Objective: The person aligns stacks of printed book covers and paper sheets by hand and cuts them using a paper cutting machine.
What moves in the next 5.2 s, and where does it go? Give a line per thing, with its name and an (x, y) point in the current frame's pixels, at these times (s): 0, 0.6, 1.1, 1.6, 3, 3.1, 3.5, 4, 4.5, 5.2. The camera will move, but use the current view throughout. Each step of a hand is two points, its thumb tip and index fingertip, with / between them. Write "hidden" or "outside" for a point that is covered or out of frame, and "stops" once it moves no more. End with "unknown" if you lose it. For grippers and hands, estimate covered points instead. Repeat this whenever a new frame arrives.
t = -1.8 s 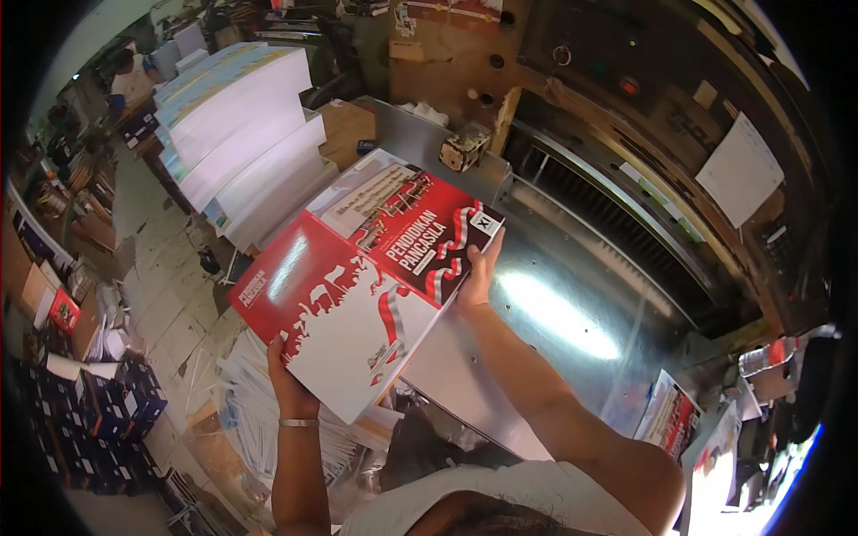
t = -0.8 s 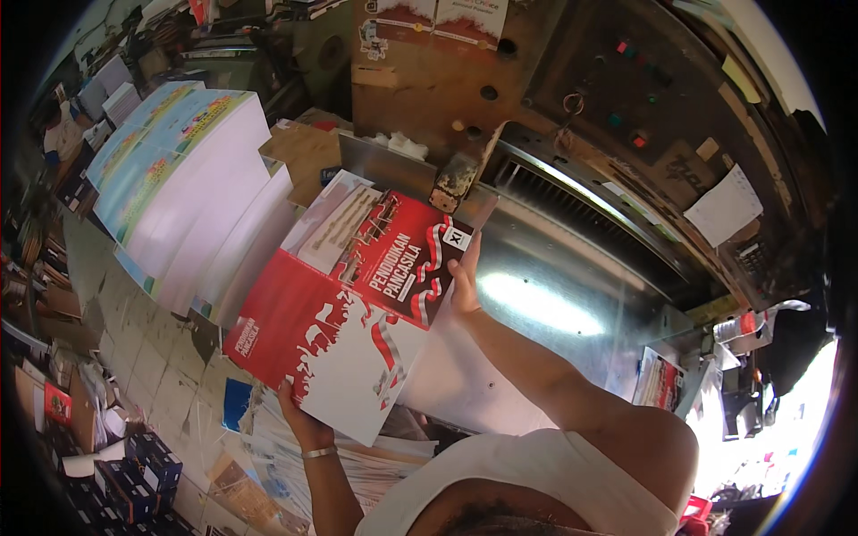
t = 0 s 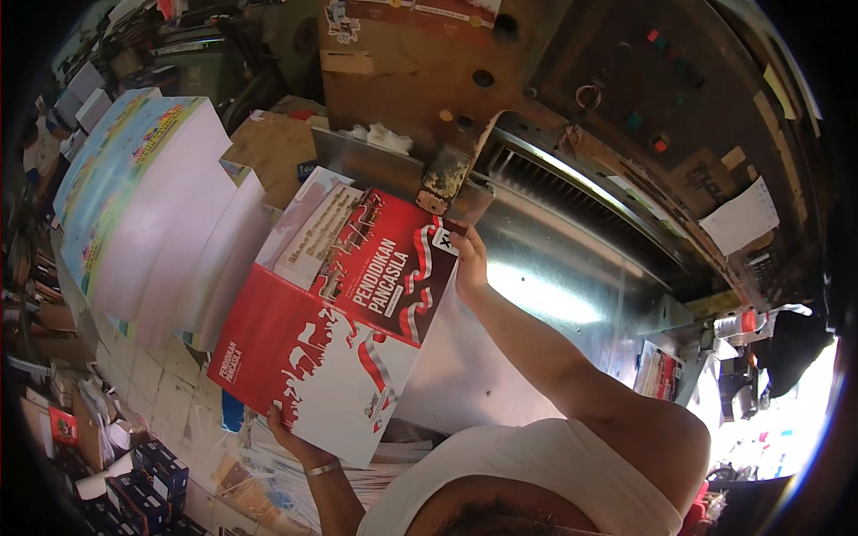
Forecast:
stack of red and white book covers: (332, 308) (334, 307) (335, 305) (336, 304) (375, 320) (374, 335) (374, 335) (374, 335) (374, 335) (388, 333)
left hand: (269, 407)/(277, 379) (270, 401)/(274, 373) (269, 401)/(279, 371) (266, 400)/(274, 371) (255, 407)/(260, 374) (237, 418)/(248, 379) (239, 420)/(266, 372) (317, 479)/(309, 427) (301, 400)/(266, 398) (341, 393)/(313, 394)
right hand: (453, 237)/(447, 222) (450, 231)/(445, 216) (449, 231)/(446, 218) (448, 228)/(443, 219) (522, 342)/(538, 314) (521, 345)/(538, 314) (528, 342)/(547, 308) (552, 400)/(557, 356) (547, 405)/(554, 363) (556, 401)/(559, 361)

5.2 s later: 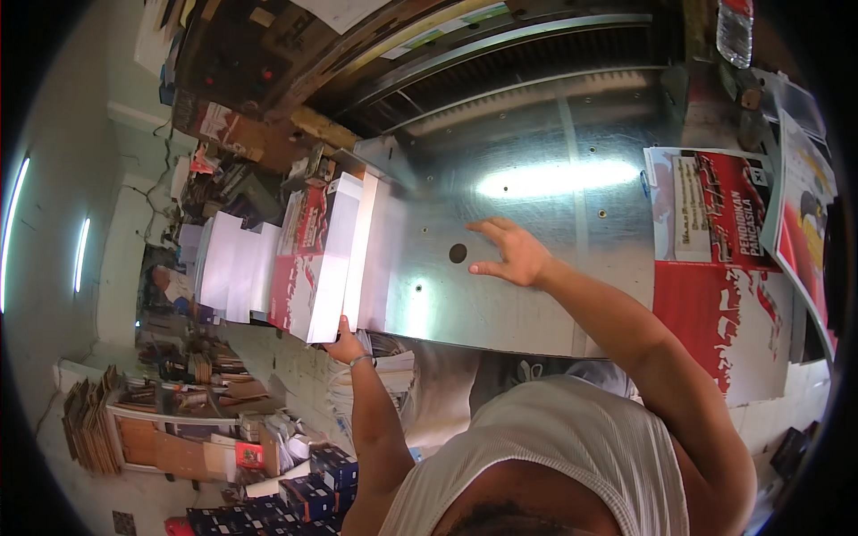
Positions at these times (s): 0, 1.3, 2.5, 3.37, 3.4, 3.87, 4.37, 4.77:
left hand: (342, 316)/(328, 322) (299, 326)/(314, 313) (299, 326)/(319, 316) (313, 324)/(315, 315) stops
right hand: (472, 271)/(473, 226) (418, 309)/(414, 268) (363, 363)/(352, 306) (365, 364)/(353, 308) stops

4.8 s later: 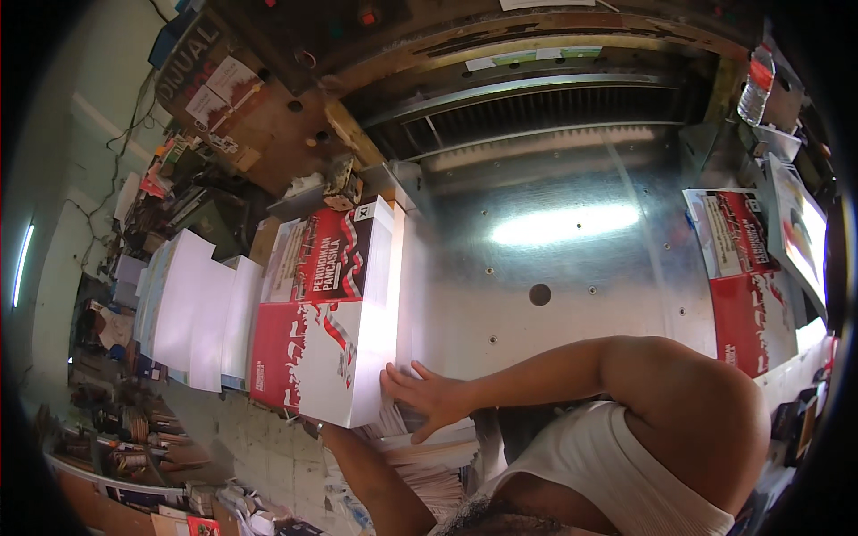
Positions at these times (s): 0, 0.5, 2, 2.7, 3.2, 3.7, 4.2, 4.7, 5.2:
left hand: (297, 397)/(298, 384) (298, 428)/(286, 426) (349, 358)/(343, 348) (347, 358)/(341, 350) (341, 356)/(338, 346) (348, 363)/(344, 354) (359, 366)/(352, 355) (363, 371)/(353, 356) (360, 373)/(351, 358)
right hand: (418, 442)/(385, 375) (486, 454)/(446, 397) (613, 419)/(604, 377) (614, 417)/(605, 375) (613, 414)/(608, 370) (605, 404)/(584, 367) (410, 212)/(388, 204) (385, 210)/(370, 205) (382, 210)/(373, 204)

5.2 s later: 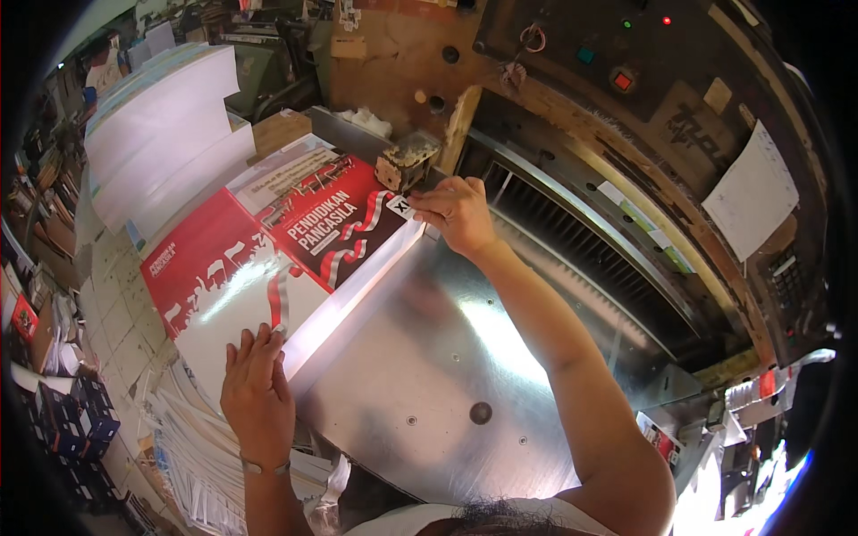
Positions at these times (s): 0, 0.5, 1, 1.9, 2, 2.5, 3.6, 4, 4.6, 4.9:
stack of eagle-print cover sheets: (702, 482) (702, 482) (702, 482) (694, 517) (695, 516) (693, 512) (695, 512) (695, 510) (702, 507) (683, 524)
left hand: (271, 356)/(275, 336) (291, 352)/(280, 332) (306, 308)/(280, 278) unknown
right hand: (418, 218)/(416, 203) (497, 312)/(498, 265) (663, 522)/(694, 494) (660, 517)/(682, 506) (660, 515)/(682, 505) (656, 511)/(684, 501) (670, 514)/(680, 505) (668, 512)/(686, 498) outside outside

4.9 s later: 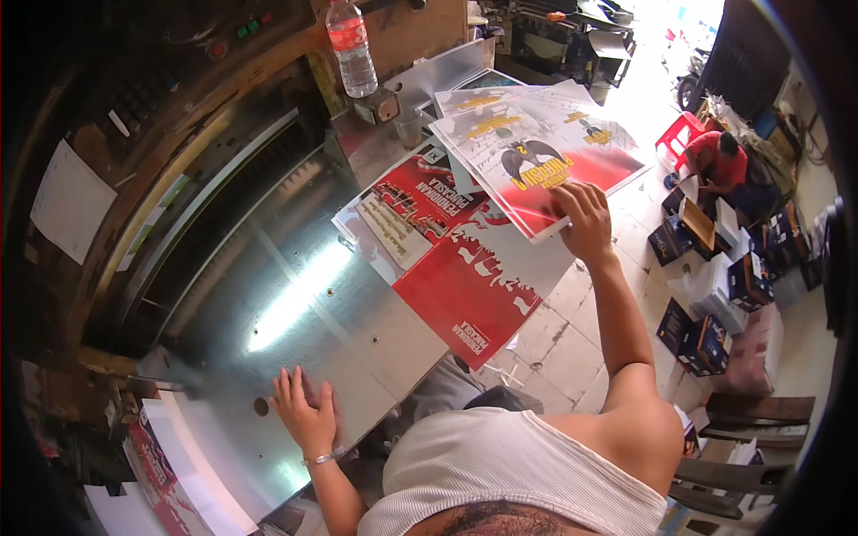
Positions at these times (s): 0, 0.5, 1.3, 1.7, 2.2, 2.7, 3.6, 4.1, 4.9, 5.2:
stack of eagle-print cover sheets: (539, 150) (537, 141) (314, 200) (168, 473) (205, 472) (216, 425) (287, 415) (263, 413) (288, 429) (241, 439)
left hand: (326, 388)/(297, 371) (327, 390)/(297, 373) (279, 461)/(223, 436) (253, 495)/(227, 503) (221, 510)/(192, 502) (213, 515)/(186, 498) (221, 402)/(195, 381) (275, 413)/(241, 384) (243, 424)/(223, 417) (183, 455)/(191, 458)
right hand: (556, 211)/(558, 187) (584, 178)/(588, 165) (408, 141)/(368, 26) (173, 437)/(137, 412) (202, 453)/(172, 437) (281, 303)/(267, 256) (262, 294)/(254, 284) (319, 356)/(262, 348) (287, 325)/(284, 305) (245, 290)/(252, 264)

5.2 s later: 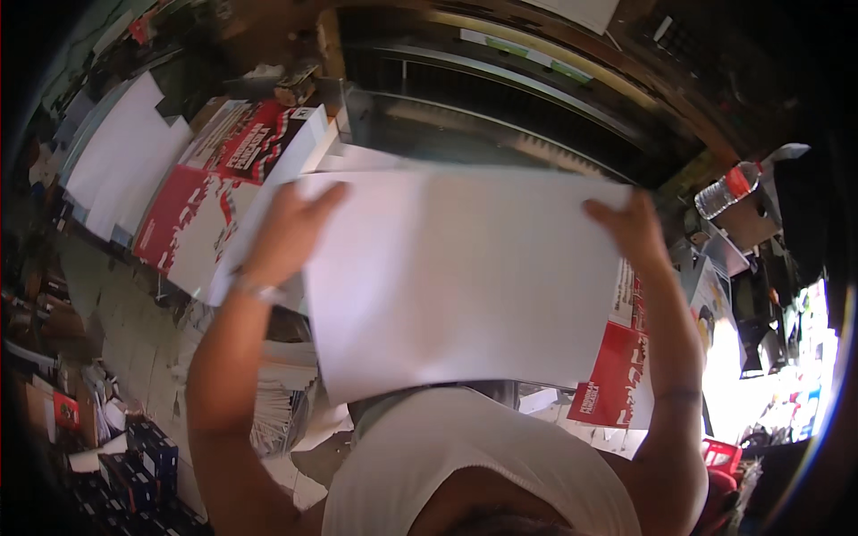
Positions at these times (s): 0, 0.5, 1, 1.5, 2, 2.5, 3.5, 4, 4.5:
stack of eagle-print cover sheets: (463, 275) (454, 208) (459, 217) (447, 353) (437, 322) (456, 258) (471, 259) (481, 259) (531, 279)
left hand: (341, 194)/(326, 201) (258, 209)/(251, 182) (278, 232)/(274, 212) (226, 303)/(248, 291) (296, 329)/(309, 308) (321, 286)/(319, 272) (308, 262)/(287, 223) (241, 244)/(227, 198) (361, 257)/(331, 166)
right hand: (579, 205)/(591, 197) (588, 237)/(595, 216) (588, 266)/(594, 243) (601, 327)/(593, 301) (569, 325)/(559, 300) (581, 307)/(585, 285) (591, 278)/(595, 254) (570, 283)/(582, 258) (588, 279)/(584, 255)

